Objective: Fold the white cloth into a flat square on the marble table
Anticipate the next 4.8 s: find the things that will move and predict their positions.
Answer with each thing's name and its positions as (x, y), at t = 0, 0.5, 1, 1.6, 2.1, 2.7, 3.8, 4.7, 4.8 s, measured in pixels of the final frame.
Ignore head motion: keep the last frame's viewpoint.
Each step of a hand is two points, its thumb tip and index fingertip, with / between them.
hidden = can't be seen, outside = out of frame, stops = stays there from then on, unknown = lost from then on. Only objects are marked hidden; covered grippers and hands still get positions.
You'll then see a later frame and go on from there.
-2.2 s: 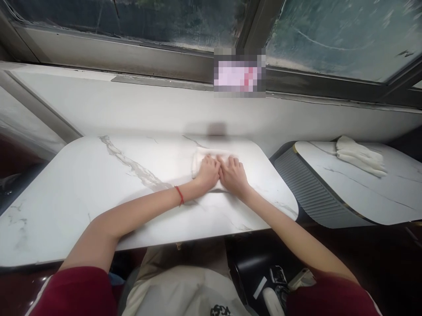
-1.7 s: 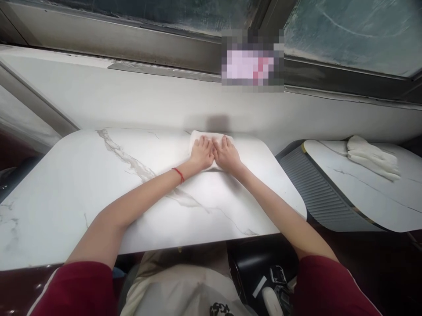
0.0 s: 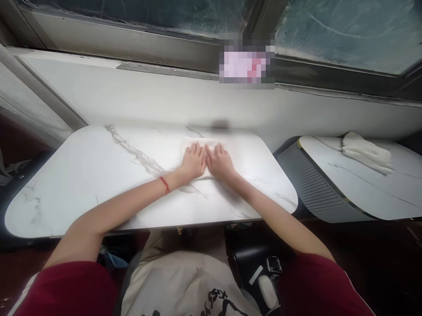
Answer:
folded white cloth: (206, 160) (196, 201) (184, 168) (181, 145) (180, 135) (180, 136) (147, 198) (143, 149) (140, 162)
left hand: (204, 159)/(202, 147) (193, 209)/(200, 185) (183, 171)/(183, 155) (180, 147)/(177, 136) (178, 138)/(177, 128) (178, 137)/(177, 128) (141, 201)/(147, 185) (141, 150)/(140, 144) (139, 166)/(137, 156)
right hand: (208, 156)/(207, 145) (203, 203)/(196, 183) (191, 166)/(187, 154) (183, 143)/(183, 134) (181, 133)/(182, 127) (181, 133)/(181, 127) (149, 200)/(147, 183) (145, 146)/(147, 140) (143, 163)/(144, 154)

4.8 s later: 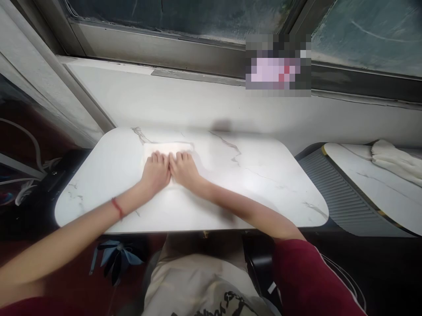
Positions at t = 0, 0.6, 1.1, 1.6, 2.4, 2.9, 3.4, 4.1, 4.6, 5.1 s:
folded white cloth: (168, 163) (120, 208) (117, 157) (147, 141) (176, 202) (191, 175) (198, 148) (202, 139) (203, 140) (210, 150)
left hand: (167, 167)/(164, 158) (113, 204)/(120, 192) (111, 155)/(112, 153) (144, 138)/(145, 132) (172, 200)/(163, 189) (187, 178)/(192, 163) (196, 149)/(195, 138) (200, 140)/(200, 131) (200, 141)/(200, 132) (211, 151)/(208, 144)
right hand: (172, 165)/(172, 156) (117, 214)/(123, 204) (115, 160)/(118, 154) (147, 141)/(145, 133) (191, 204)/(180, 192) (196, 181)/(191, 165) (201, 148)/(197, 141) (206, 140)/(201, 133) (208, 142)/(203, 134) (216, 153)/(211, 147)

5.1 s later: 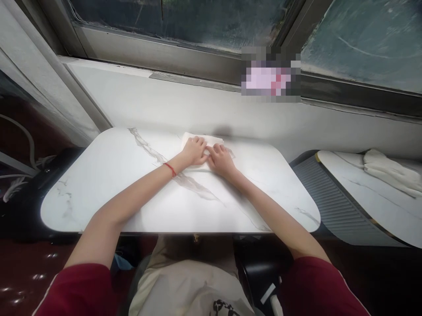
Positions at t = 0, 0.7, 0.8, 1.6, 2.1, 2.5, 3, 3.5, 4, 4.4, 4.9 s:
folded white cloth: (204, 153) (237, 208) (237, 207) (237, 159) (238, 148) (238, 147) (239, 150) (264, 193) (289, 198) (269, 165) (248, 150)
left hand: (205, 154)/(203, 147) (243, 207)/(236, 196) (246, 206)/(237, 195) (240, 159)/(237, 147) (239, 145)/(237, 136) (241, 144)/(238, 136) (241, 148)/(238, 139) (269, 193)/(266, 176) (295, 200)/(292, 183) (271, 169)/(269, 156) (251, 150)/(249, 141)
right hand: (210, 156)/(206, 150) (250, 207)/(242, 202) (250, 207)/(243, 199) (244, 156)/(239, 146) (242, 141)/(240, 135) (245, 141)/(241, 135) (245, 145)/(241, 138) (273, 191)/(269, 178) (297, 197)/(293, 185) (275, 164)/(270, 154) (255, 147)/(251, 139)

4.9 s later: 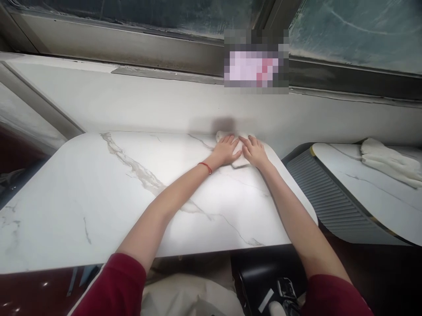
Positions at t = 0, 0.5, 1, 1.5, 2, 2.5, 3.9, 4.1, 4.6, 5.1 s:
folded white cloth: (237, 149) (236, 150) (235, 159) (222, 202) (197, 185) (177, 151) (125, 220) (124, 198) (131, 156) (101, 151)
left hand: (239, 150)/(237, 140) (239, 152)/(237, 141) (236, 163)/(234, 152) (226, 203)/(223, 190) (197, 186)/(198, 182) (178, 154)/(182, 151) (136, 194)/(133, 190) (133, 176)/(125, 176) (130, 153)/(129, 150) (94, 147)/(101, 142)
right hand: (243, 146)/(239, 137) (244, 147)/(240, 138) (240, 157)/(237, 148) (231, 194)/(228, 185) (200, 180)/(204, 177) (179, 150)/(180, 140) (136, 224)/(134, 203) (135, 208)/(131, 192) (144, 162)/(136, 155) (109, 158)/(102, 148)

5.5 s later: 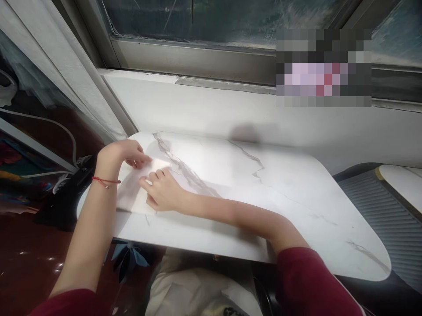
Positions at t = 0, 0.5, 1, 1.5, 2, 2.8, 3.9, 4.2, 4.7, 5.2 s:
folded white cloth: (144, 185) (174, 188) (194, 150) (198, 159) (211, 211) (223, 178) (231, 153) (232, 157) (260, 205) (268, 199)
left hand: (153, 164)/(141, 164) (186, 167)/(178, 167) (192, 155)/(193, 147) (196, 164)/(196, 156) (210, 202)/(207, 196) (227, 174)/(224, 169) (232, 148)/(230, 144) (235, 152)/(232, 148) (266, 198)/(262, 198) (274, 197)/(271, 187)
right hand: (148, 192)/(143, 180) (179, 188)/(179, 179) (199, 150)/(195, 145) (204, 161)/(199, 155) (220, 212)/(215, 201) (230, 179)/(228, 171) (236, 154)/(235, 149) (238, 159)/(238, 154) (274, 208)/(270, 203) (277, 193)/(275, 182)

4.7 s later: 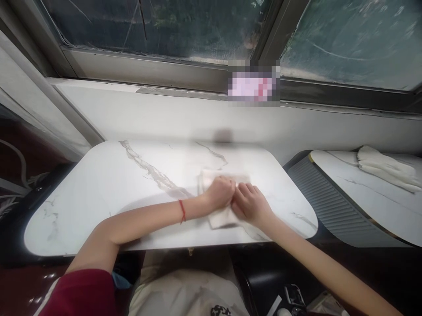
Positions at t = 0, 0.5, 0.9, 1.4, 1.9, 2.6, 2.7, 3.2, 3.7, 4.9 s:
folded white cloth: (225, 197) (231, 191) (229, 163) (228, 152) (227, 153) (230, 161) (233, 165) (261, 203) (276, 191) (243, 153)
left hand: (228, 190)/(227, 191) (235, 188)/(233, 180) (232, 161)/(229, 153) (229, 150)/(227, 144) (229, 150)/(227, 145) (232, 160)/(229, 153) (234, 164)/(232, 157) (264, 202)/(261, 189) (279, 193)/(274, 181) (245, 153)/(242, 145)
right hand: (235, 197)/(233, 194) (237, 185)/(236, 175) (233, 159)/(231, 150) (231, 149)/(228, 141) (232, 149)/(228, 142) (235, 159)/(231, 151) (237, 163)/(234, 154) (269, 202)/(264, 187) (282, 191)/(278, 180) (248, 149)/(245, 142)

